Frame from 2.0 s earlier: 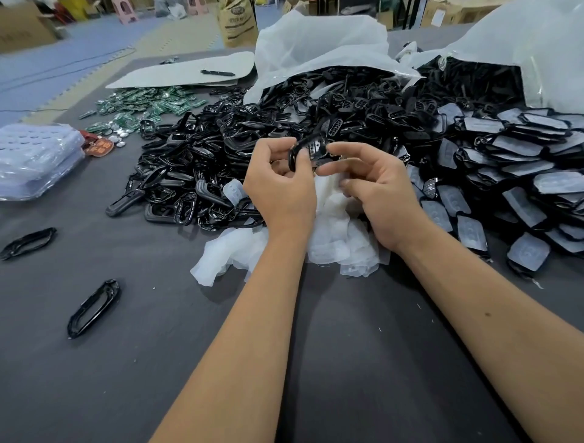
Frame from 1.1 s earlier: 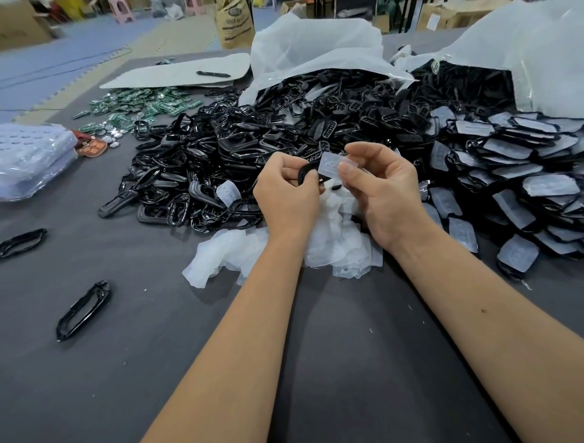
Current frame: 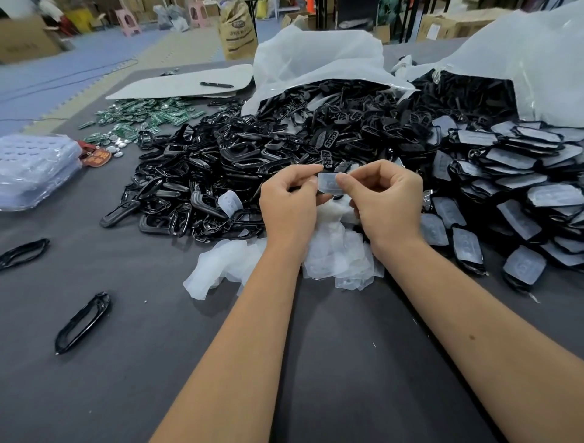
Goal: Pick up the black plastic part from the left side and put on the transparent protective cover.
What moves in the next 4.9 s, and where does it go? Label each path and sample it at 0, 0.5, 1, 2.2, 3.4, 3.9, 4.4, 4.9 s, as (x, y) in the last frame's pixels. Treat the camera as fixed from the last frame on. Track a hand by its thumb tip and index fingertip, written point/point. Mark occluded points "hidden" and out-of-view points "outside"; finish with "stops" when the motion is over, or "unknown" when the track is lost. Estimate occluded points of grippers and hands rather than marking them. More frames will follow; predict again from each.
translucent protective cover: (330, 183) (330, 185) (332, 184) (333, 182) (338, 185) (337, 184) (332, 184) (317, 179)
left hand: (310, 186)/(323, 173) (312, 186)/(328, 172) (312, 187)/(327, 173) (321, 184)/(322, 175) (327, 185)/(325, 180) (325, 184)/(323, 179) (320, 183)/(320, 174) (307, 185)/(307, 174)
right hand: (339, 176)/(348, 181) (338, 175)/(347, 181) (342, 173)/(350, 180) (343, 175)/(347, 175) (353, 179)/(340, 173) (350, 178)/(338, 173) (346, 177)/(342, 171) (331, 182)/(327, 171)

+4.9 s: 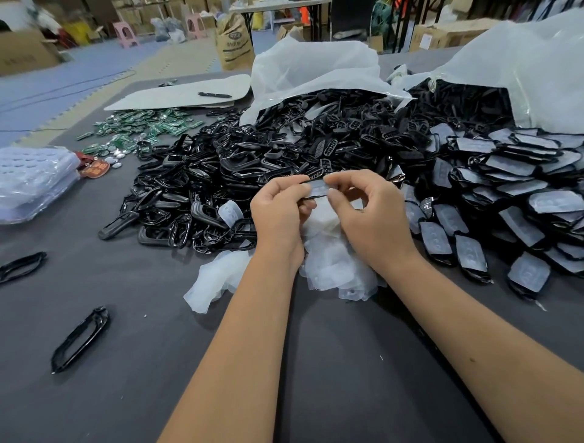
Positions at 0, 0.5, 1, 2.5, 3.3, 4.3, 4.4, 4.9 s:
black plastic key fob shell: (318, 189) (325, 189) (329, 183) (333, 184) (330, 179) (338, 193) (339, 192) (438, 152)
left hand: (307, 194)/(308, 183) (319, 191)/(313, 183) (317, 176)/(320, 175) (324, 178)/(327, 184) (316, 173)/(322, 183) (324, 183)/(329, 191) (324, 182)/(328, 188) (411, 165)/(420, 141)
right hand: (332, 191)/(327, 180) (337, 194)/(332, 179) (338, 181)/(335, 194) (341, 185)/(345, 178) (342, 197)/(336, 173) (349, 195)/(342, 173) (347, 196)/(343, 176) (446, 162)/(429, 146)

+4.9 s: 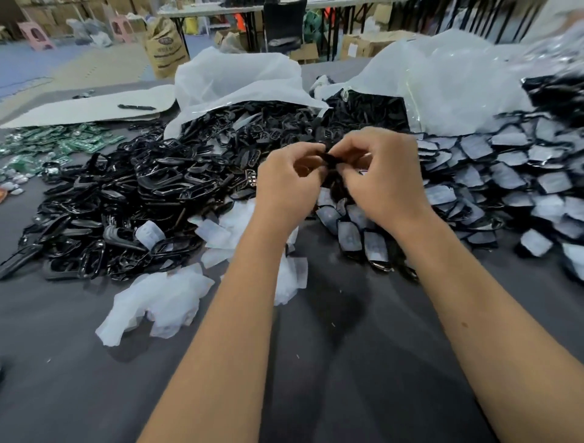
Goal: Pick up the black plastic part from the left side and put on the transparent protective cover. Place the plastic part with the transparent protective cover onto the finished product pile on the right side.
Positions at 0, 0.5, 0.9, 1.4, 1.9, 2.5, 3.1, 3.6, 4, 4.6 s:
black plastic key fob shell: (329, 162) (379, 165) stops
black plastic key fob shell: hidden hidden hidden (204, 194) (194, 181) (216, 203) (243, 203) (250, 200) (253, 202) (251, 197)
black plastic button insert: hidden hidden hidden hidden (269, 171) (259, 195) (266, 189) (254, 200) stops
left hand: (319, 172)/(325, 150) (364, 174)/(366, 155) (244, 191)/(243, 177) (200, 200)/(204, 191) (196, 179)/(189, 195) (224, 195)/(228, 193) (237, 199)/(234, 189) (236, 204)/(244, 193) (240, 205)/(245, 195) (247, 204)/(242, 194)
right hand: (346, 168)/(330, 155) (405, 156)/(379, 148) (289, 179)/(274, 167) (256, 184)/(254, 180) (254, 167)/(250, 168) (266, 201)/(266, 194) (278, 188)/(268, 184) (263, 196)/(259, 189) (264, 197)/(269, 197) (260, 198)/(269, 196)

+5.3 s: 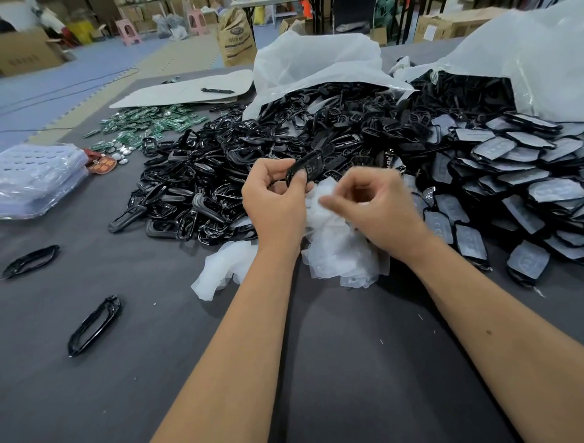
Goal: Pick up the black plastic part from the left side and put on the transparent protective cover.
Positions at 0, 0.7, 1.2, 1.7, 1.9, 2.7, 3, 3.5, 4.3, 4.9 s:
black plastic key fob shell: (305, 169) (327, 186) (326, 181) (326, 174) (329, 176) (334, 182) stops
black plastic button insert: (310, 167) (330, 186) (330, 180) hidden hidden hidden hidden hidden hidden hidden
translucent protective cover: hidden (333, 234) (355, 178) (338, 182) (334, 187) (339, 179) (339, 181) (339, 184) (344, 181) (339, 182)
left hand: (299, 177)/(294, 170) (320, 192)/(320, 184) (316, 187)/(313, 179) (321, 188)/(323, 172) (321, 187)/(327, 169) (313, 179)/(335, 170) (329, 186)/(336, 172) (330, 185)/(336, 173) (334, 186)/(338, 173) (337, 187)/(335, 175)
right hand: (316, 201)/(335, 204) (327, 239)/(329, 233) (362, 157)/(365, 180) (349, 174)/(345, 170) (341, 180)/(347, 182) (350, 168)/(357, 178) (354, 165)/(360, 180) (351, 168)/(359, 182) (341, 182)/(348, 180) (349, 176)/(349, 179)

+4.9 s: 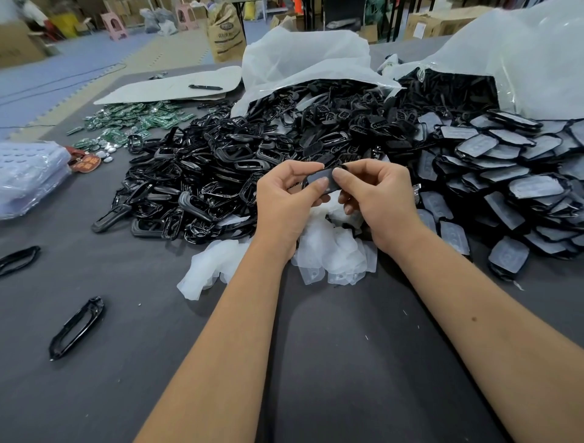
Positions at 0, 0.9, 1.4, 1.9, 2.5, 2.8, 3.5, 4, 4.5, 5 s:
black plastic key fob shell: (325, 180) (325, 180) (323, 183) (321, 186) (317, 180) (311, 178) (321, 171) (324, 172) (327, 177) (322, 177)
translucent protective cover: (326, 180) (326, 179) (323, 183) (321, 186) (317, 180) (311, 176) hidden hidden hidden hidden
left hand: (324, 184)/(321, 172) (318, 186)/(318, 174) (320, 186)/(318, 179) (315, 188)/(319, 179) (308, 183)/(310, 172) (298, 168)/(306, 170) (312, 173)/(319, 165) (312, 172)/(321, 171) (317, 174)/(324, 174) (312, 172)/(319, 176)
right hand: (336, 173)/(336, 176) (342, 167)/(352, 168) (339, 171)/(343, 178) (331, 176)/(341, 179) (328, 174)/(323, 174) (316, 183)/(317, 173) (333, 176)/(330, 162) (336, 179)/(335, 161) (339, 179)/(337, 160) (337, 186)/(331, 163)

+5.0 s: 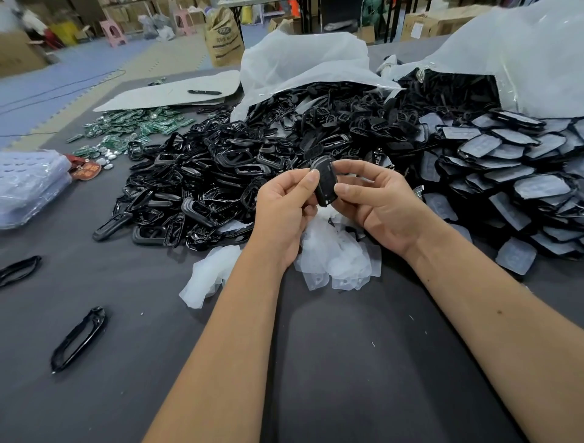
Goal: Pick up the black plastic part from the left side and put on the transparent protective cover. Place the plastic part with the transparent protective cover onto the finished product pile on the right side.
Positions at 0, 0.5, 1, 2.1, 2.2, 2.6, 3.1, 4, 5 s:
black plastic key fob shell: (324, 181) (325, 180) (325, 176) (459, 134) stops
black plastic key fob shell: hidden hidden hidden hidden hidden hidden (273, 176) (314, 194) (307, 191)
black plastic button insert: hidden hidden hidden hidden hidden hidden (349, 170) (327, 173) (313, 191)
left hand: (314, 177)/(321, 180) (313, 178)/(322, 182) (314, 181)/(315, 168) (339, 178)/(341, 168) (319, 177)/(317, 166) (278, 186)/(289, 175) (273, 190)/(267, 173) (297, 180)/(308, 180) (293, 194)/(303, 180)
right hand: (339, 190)/(332, 167) (339, 188)/(336, 164) (338, 192)/(342, 167) (396, 153)/(368, 152) (364, 169)/(341, 164) (334, 176)/(340, 168) (341, 164)/(344, 163) (327, 182)/(330, 176) (325, 188)/(324, 183)

